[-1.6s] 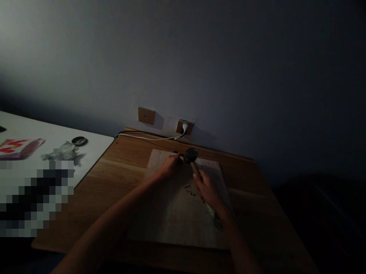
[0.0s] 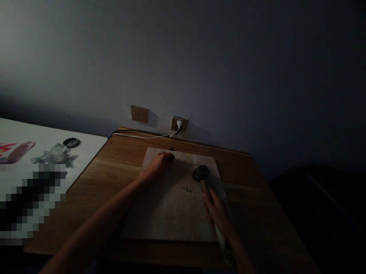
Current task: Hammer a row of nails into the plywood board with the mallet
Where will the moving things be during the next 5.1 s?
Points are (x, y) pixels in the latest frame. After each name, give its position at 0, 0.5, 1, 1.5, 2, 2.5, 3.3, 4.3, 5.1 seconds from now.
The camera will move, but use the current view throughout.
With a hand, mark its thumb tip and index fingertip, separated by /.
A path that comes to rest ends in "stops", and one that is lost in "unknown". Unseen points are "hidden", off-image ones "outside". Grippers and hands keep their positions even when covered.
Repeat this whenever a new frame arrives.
mallet with black head and pale handle: (209, 198) (204, 184) (188, 175) (190, 174) (207, 197) (207, 197) (205, 196) (184, 173) (209, 200)
left hand: (170, 160)/(174, 160) (170, 161)/(174, 156) (170, 161)/(174, 153) (169, 161)/(175, 154) (186, 192)/(189, 198) (179, 174)/(185, 176) (166, 160)/(171, 160) (165, 161)/(170, 153) (189, 193)/(192, 200)
right hand: (202, 192)/(202, 191) (198, 182)/(197, 185) (181, 171)/(181, 172) (184, 170)/(184, 173) (200, 191)/(200, 189) (200, 192)/(200, 191) (199, 192)/(199, 192) (176, 168)/(176, 170) (202, 194)/(202, 191)

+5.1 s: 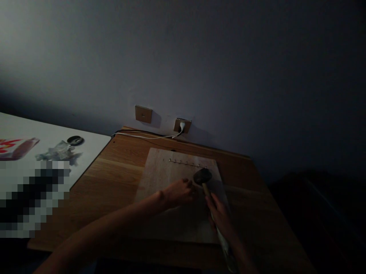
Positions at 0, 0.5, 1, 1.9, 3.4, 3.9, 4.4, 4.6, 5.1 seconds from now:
mallet with black head and pale handle: (210, 202) (211, 203) (211, 203) (183, 174) (199, 202) (195, 201) (191, 199) stops
plywood board: (178, 195) (178, 195) (178, 195) (178, 195) (178, 195) (178, 195) (178, 195) (181, 196) (194, 196)
left hand: (191, 195)/(194, 201) (162, 159)/(166, 159) (161, 161)/(165, 161) (161, 160)/(166, 151) unknown
right hand: (204, 196)/(203, 193) (204, 197)/(202, 197) (204, 197)/(203, 196) (173, 167)/(175, 172) (197, 197)/(197, 199) unknown

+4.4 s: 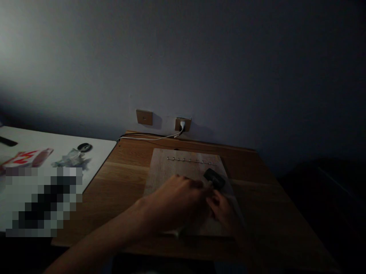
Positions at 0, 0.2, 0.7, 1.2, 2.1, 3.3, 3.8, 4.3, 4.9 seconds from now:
plywood board: (186, 188) (187, 192) (201, 192) (242, 190) (240, 191) (185, 193) stops
left hand: (191, 195)/(198, 193) (163, 180)/(166, 174) (173, 186)/(174, 178) (215, 199)/(216, 184) (220, 209)/(223, 197) (163, 167)/(166, 161) (165, 158)/(169, 157) (169, 159)/(171, 163) (172, 159)/(173, 160)
right hand: (207, 193)/(208, 198) (214, 198)/(213, 193) (231, 203)/(227, 196) (284, 207)/(282, 203) (284, 207)/(283, 204) (214, 164)/(213, 166) (202, 162)/(197, 161) (194, 161)/(191, 161) (187, 161)/(183, 161)

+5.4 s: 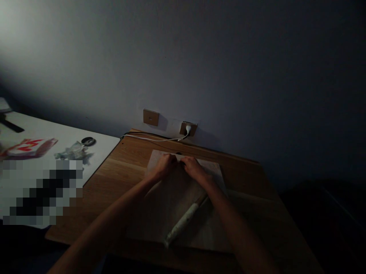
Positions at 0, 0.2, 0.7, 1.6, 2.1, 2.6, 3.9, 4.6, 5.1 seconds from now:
mallet with black head and pale handle: (197, 204) (197, 204) (197, 204) (197, 204) (197, 204) (197, 204) (197, 204) (206, 193) (220, 199)
plywood board: (182, 200) (182, 200) (182, 200) (182, 200) (182, 200) (152, 179) (188, 190) (191, 188) (191, 188)
bunch of small metal nails: hidden hidden hidden (183, 172) (199, 171) stops
left hand: (174, 162)/(176, 163) (176, 162)/(177, 165) (178, 163)/(178, 164) (188, 172)/(189, 172) (159, 184)/(162, 180) (113, 176)/(115, 168) (152, 187)/(156, 183) (201, 175)/(206, 173) (201, 167)/(203, 167)
right hand: (186, 165)/(179, 166) (188, 163)/(180, 165) (191, 163)/(187, 162) (206, 174)/(203, 172) (227, 215)/(223, 207) (184, 198)/(182, 186) (226, 201)/(224, 197) (204, 194)/(200, 191) (218, 193)/(221, 185)

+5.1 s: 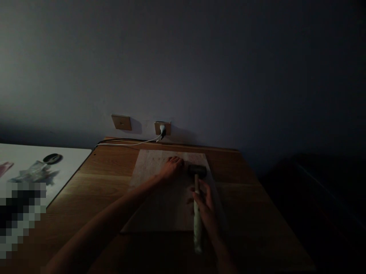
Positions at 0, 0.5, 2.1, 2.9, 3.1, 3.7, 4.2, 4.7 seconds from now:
mallet with black head and pale handle: (197, 195) (211, 182) (210, 182) (213, 180) (210, 186) stops
left hand: (180, 166)/(183, 166) (190, 163)/(193, 163) (192, 162)/(195, 156) (193, 163)/(196, 155) (192, 158)/(194, 154) (185, 162)/(189, 161) stops
right hand: (194, 190)/(199, 180) (206, 179)/(210, 174) (204, 179)/(205, 179) (205, 178)/(208, 177) (203, 183)/(205, 184) stops

